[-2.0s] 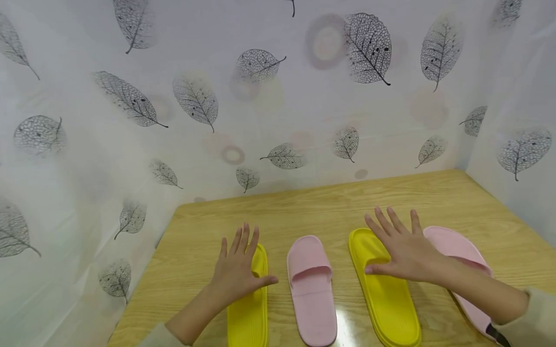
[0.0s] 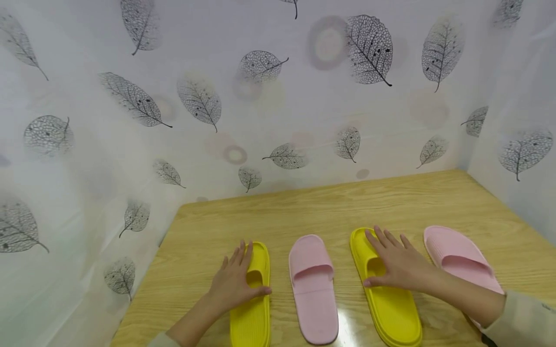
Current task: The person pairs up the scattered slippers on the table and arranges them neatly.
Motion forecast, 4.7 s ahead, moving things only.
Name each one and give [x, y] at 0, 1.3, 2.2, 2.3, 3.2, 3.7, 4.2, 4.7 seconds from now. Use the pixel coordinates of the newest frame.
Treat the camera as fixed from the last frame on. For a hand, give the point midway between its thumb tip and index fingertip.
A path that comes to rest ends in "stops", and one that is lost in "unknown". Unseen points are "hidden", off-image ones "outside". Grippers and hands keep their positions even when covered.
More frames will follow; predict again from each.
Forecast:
yellow slipper: [250, 295] [250, 295] [252, 292] [252, 292] [254, 285] [255, 282] [256, 280] [257, 276]
yellow slipper: [385, 282] [384, 282] [383, 280] [382, 280] [377, 274] [374, 271] [372, 267] [370, 264]
left hand: [260, 266] [261, 270] [261, 267] [261, 267] [263, 261] [264, 257] [264, 256] [264, 252]
right hand: [365, 258] [365, 261] [364, 257] [363, 257] [360, 251] [357, 247] [355, 244] [353, 242]

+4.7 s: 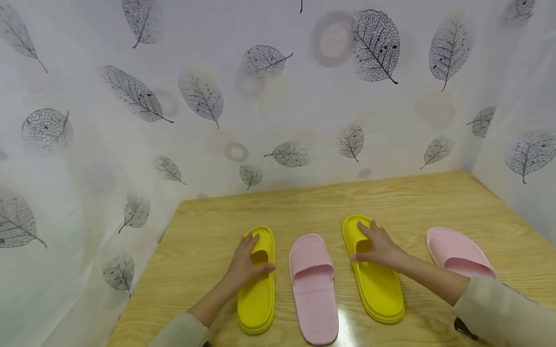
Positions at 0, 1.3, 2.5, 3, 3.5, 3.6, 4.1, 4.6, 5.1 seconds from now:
yellow slipper: [257, 275] [262, 264] [265, 256] [266, 252] [267, 250] [268, 250] [268, 248] [269, 245] [271, 244]
yellow slipper: [372, 265] [368, 257] hidden [359, 247] [359, 245] [358, 244] [356, 241] [353, 239] [352, 237]
left hand: [265, 251] [270, 241] [274, 233] [275, 231] unknown

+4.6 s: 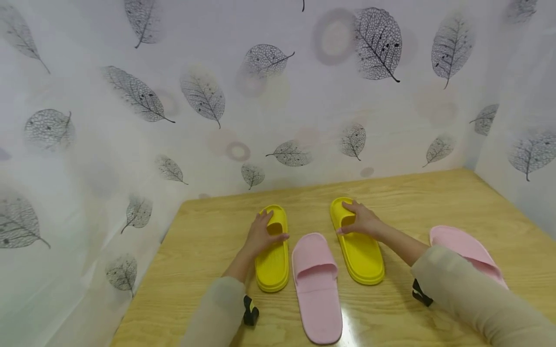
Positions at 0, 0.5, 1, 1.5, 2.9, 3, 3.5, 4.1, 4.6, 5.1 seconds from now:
left hand: [280, 223] [281, 221] [282, 220] [280, 220] [285, 266] [285, 271] [284, 278] [282, 282] stops
right hand: [340, 217] [338, 215] [338, 215] [340, 215] [352, 250] [353, 254] [354, 267] [362, 277] [361, 275] [360, 271]

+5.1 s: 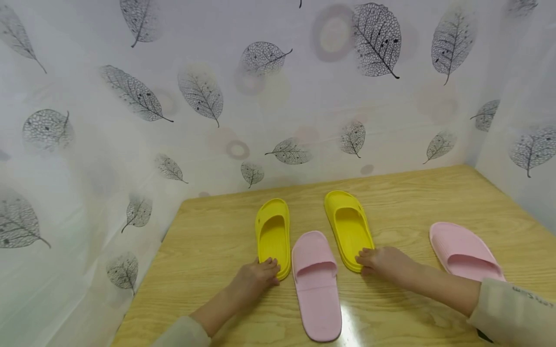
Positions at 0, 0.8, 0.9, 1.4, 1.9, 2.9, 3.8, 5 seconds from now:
yellow slipper: [274, 236] [275, 234] [275, 232] [276, 230] [277, 227] [281, 219] [283, 214] [286, 213]
yellow slipper: [349, 229] [344, 225] [343, 225] [341, 222] [339, 219] [333, 215] [330, 210] [325, 210]
left hand: [279, 277] [280, 271] [280, 271] [281, 267] [282, 263] [285, 253] [288, 245] [293, 245]
right hand: [359, 268] [355, 263] [355, 262] [353, 259] [352, 256] [347, 250] [346, 246] [337, 244]

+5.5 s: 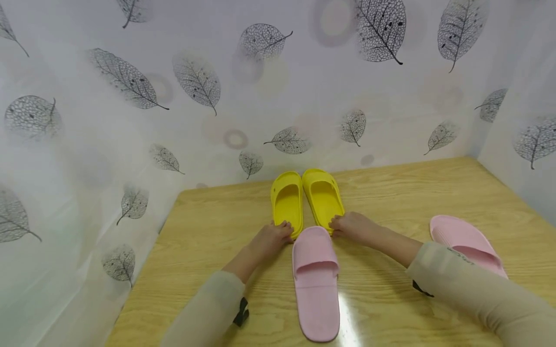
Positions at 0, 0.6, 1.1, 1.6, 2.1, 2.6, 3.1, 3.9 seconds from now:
left hand: [294, 236] [294, 231] [303, 231] [317, 243] [333, 247] [340, 246] [334, 248] [331, 251]
right hand: [334, 235] [330, 234] [328, 226] [339, 229] [359, 226] [384, 226] [410, 226] [442, 238]

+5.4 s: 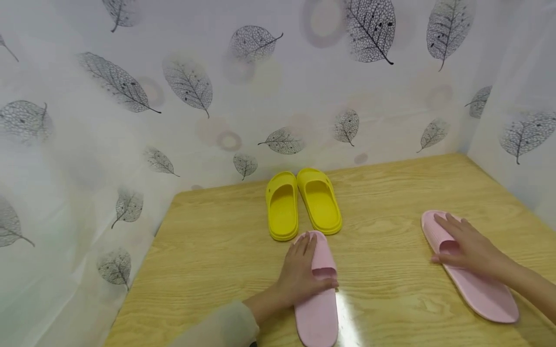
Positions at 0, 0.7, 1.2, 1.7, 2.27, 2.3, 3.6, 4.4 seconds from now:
pink slipper: [314, 286] [319, 292] [326, 294] [334, 295] [341, 293] [342, 294] hidden [362, 283]
pink slipper: [467, 263] [464, 261] [460, 258] [457, 253] [454, 251] [454, 251] [451, 247] [448, 245]
left hand: [325, 258] [332, 264] [339, 267] [349, 267] [355, 265] [356, 265] unknown
right hand: [436, 235] [433, 233] [430, 231] [427, 230] [424, 227] [424, 227] [420, 225] [417, 223]

